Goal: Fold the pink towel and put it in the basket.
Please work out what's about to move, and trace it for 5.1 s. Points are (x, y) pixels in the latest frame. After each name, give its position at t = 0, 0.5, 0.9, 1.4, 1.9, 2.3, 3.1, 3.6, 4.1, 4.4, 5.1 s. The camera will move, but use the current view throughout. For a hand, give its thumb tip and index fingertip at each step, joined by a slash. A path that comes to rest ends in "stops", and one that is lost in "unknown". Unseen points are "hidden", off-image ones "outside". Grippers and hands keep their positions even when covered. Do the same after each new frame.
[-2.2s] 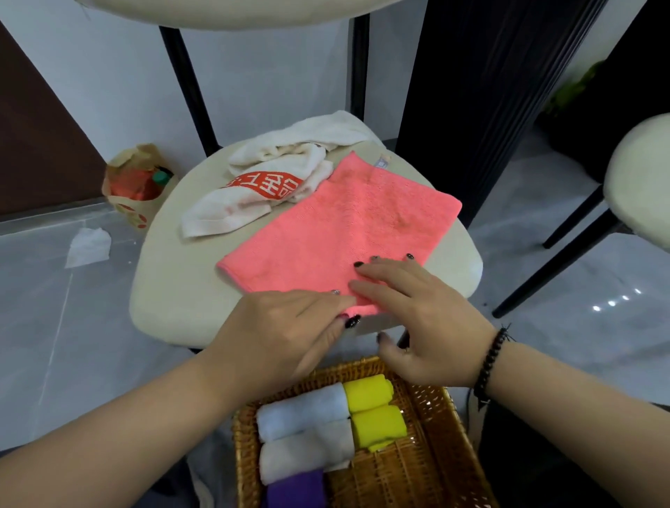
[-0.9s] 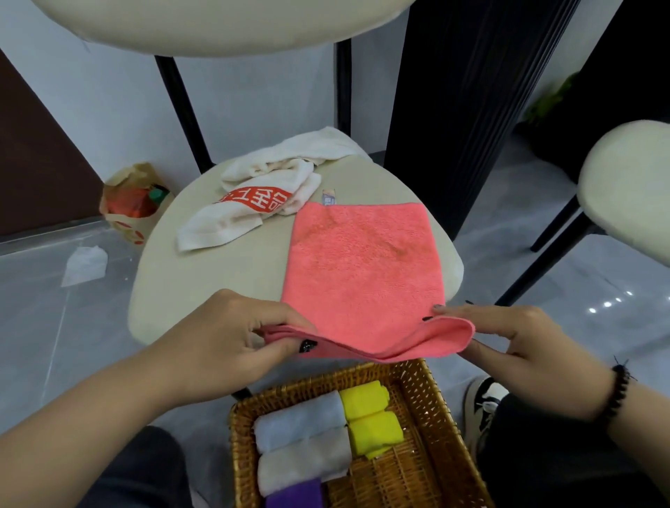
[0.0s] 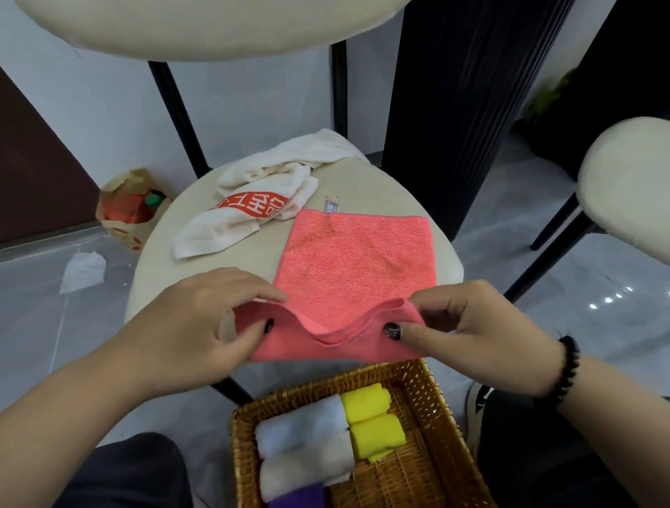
pink towel: (351, 287) (331, 292) (283, 308) (279, 227) (324, 264) (325, 296) (319, 284) (319, 283) (323, 283) (328, 282) (361, 260)
left hand: (273, 328)/(298, 301) (307, 354)/(314, 343) (207, 257)/(210, 269) (170, 166)/(179, 155) (186, 258)/(189, 251) (218, 290)/(209, 297) (208, 256)/(205, 262) (258, 274)/(259, 250) (275, 290)/(266, 243) (272, 287)/(267, 238) (333, 285)/(335, 249)
right hand: (392, 327)/(392, 339) (314, 348)/(318, 353) (355, 323)/(353, 324) (424, 196)/(411, 196) (465, 294)/(439, 283) (435, 282)/(433, 280) (409, 233)/(423, 251) (368, 237)/(365, 211) (359, 275)/(371, 227) (387, 278)/(393, 248) (344, 243)/(363, 206)

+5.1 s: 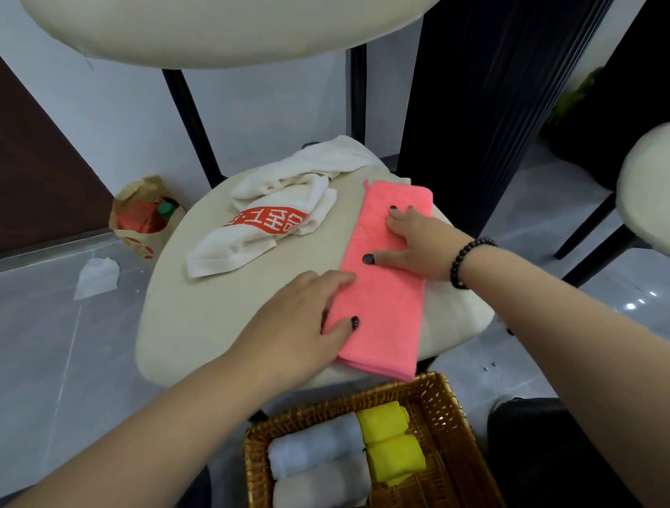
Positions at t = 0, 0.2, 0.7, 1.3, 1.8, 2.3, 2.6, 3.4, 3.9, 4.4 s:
pink towel: (385, 281) (387, 267) (386, 262) (388, 263) (388, 258) (391, 260) (384, 262) (382, 262) (384, 265) (380, 267)
left hand: (357, 311)/(358, 270) (371, 319)/(377, 300) (380, 353)/(382, 318) (364, 329)/(367, 318) (367, 310)/(373, 300) (363, 330)/(375, 309) (364, 317)/(372, 301) (362, 317)/(374, 301) (363, 309)/(366, 296) (363, 286)/(359, 283)
right hand: (366, 261)/(385, 219) (362, 255)/(370, 205) (417, 308)/(407, 296) (423, 338)/(417, 337) (419, 307)/(411, 301) (413, 332)/(411, 312) (419, 320)/(413, 315) (416, 307)/(410, 306) (414, 312)/(407, 300) (399, 281)/(408, 277)

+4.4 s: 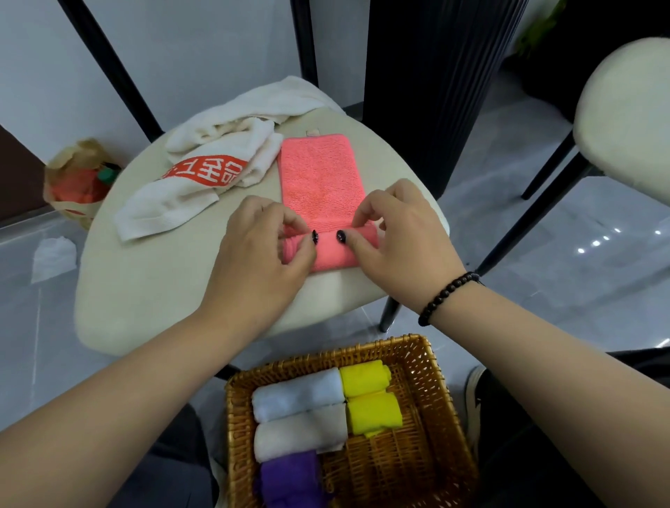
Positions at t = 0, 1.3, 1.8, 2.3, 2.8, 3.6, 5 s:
pink towel: (323, 212) (315, 220) (318, 232) (317, 230) (324, 235) (322, 251) (303, 234)
left hand: (307, 233)/(303, 230) (304, 230)/(294, 232) (311, 268)/(305, 239) (305, 234)/(296, 243) (309, 276)/(311, 240) (310, 264)/(296, 228) (302, 242)/(302, 233)
right hand: (345, 225)/(355, 220) (337, 239)/(347, 232) (344, 248)/(345, 229) (338, 246)/(339, 220) (341, 248)/(336, 236) (339, 247)/(337, 237) (352, 307)/(320, 266)

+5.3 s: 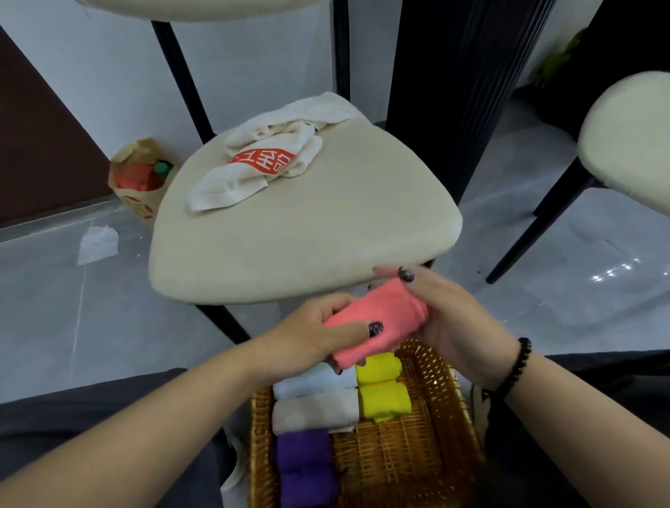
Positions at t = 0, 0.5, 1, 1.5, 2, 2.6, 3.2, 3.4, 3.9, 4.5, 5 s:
pink towel: (377, 320) (373, 384) (387, 438) (377, 445) (373, 443) (386, 430) (405, 441) (418, 422) (415, 374) (407, 367) (412, 371)
left hand: (379, 330)/(377, 319) (369, 381)/(365, 381) (378, 430)/(376, 438) (365, 441)/(364, 450) (356, 443)/(355, 444) (382, 448)/(383, 431) (388, 444)/(390, 447) (410, 446)/(420, 449) (390, 394)/(387, 377) (381, 397)/(386, 367) (374, 403)/(383, 364)
right hand: (389, 283)/(373, 274) (374, 372)/(382, 375) (392, 430)/(398, 438) (384, 444)/(390, 444) (380, 439)/(386, 442) (396, 426)/(401, 427) (412, 427)/(423, 435) (413, 413)/(441, 416) (412, 385)/(424, 371) (414, 376)/(413, 372) (433, 408)/(422, 383)

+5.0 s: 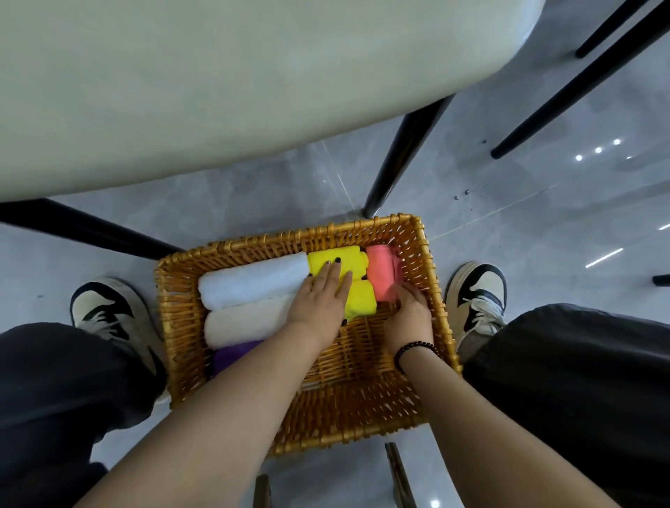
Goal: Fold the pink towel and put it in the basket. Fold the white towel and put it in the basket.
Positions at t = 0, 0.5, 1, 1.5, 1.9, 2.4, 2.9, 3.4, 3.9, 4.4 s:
white towel with red print: hidden outside outside outside outside outside outside outside outside (122, 37)
left hand: (334, 309)/(347, 263) (320, 283)/(331, 238) (184, 59)/(254, 59) outside outside outside unknown
right hand: (405, 315)/(394, 284) (386, 254)/(365, 260) outside outside outside outside outside outside unknown

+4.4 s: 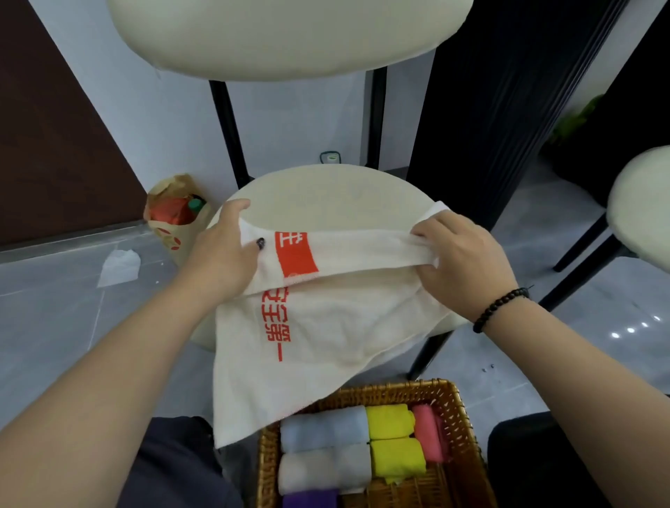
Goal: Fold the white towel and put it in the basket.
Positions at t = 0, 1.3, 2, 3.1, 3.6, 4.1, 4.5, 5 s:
white towel with red print: (330, 299) (379, 299) (364, 302) (380, 313) (446, 337) (447, 356) (439, 340) (410, 330)
left hand: (255, 235)/(246, 195) (296, 214)/(281, 225) (161, 237)/(180, 241) (340, 176)/(335, 187) (435, 212)/(446, 216) (445, 186)/(484, 182) (447, 188)/(482, 181) (350, 130)/(394, 140)
right hand: (425, 261)/(417, 236) (562, 230)/(527, 224) (619, 228)/(597, 239) (557, 188)/(506, 199) (483, 249)/(480, 254) (475, 193)/(460, 192) (454, 195)/(461, 195) (467, 257)/(482, 286)

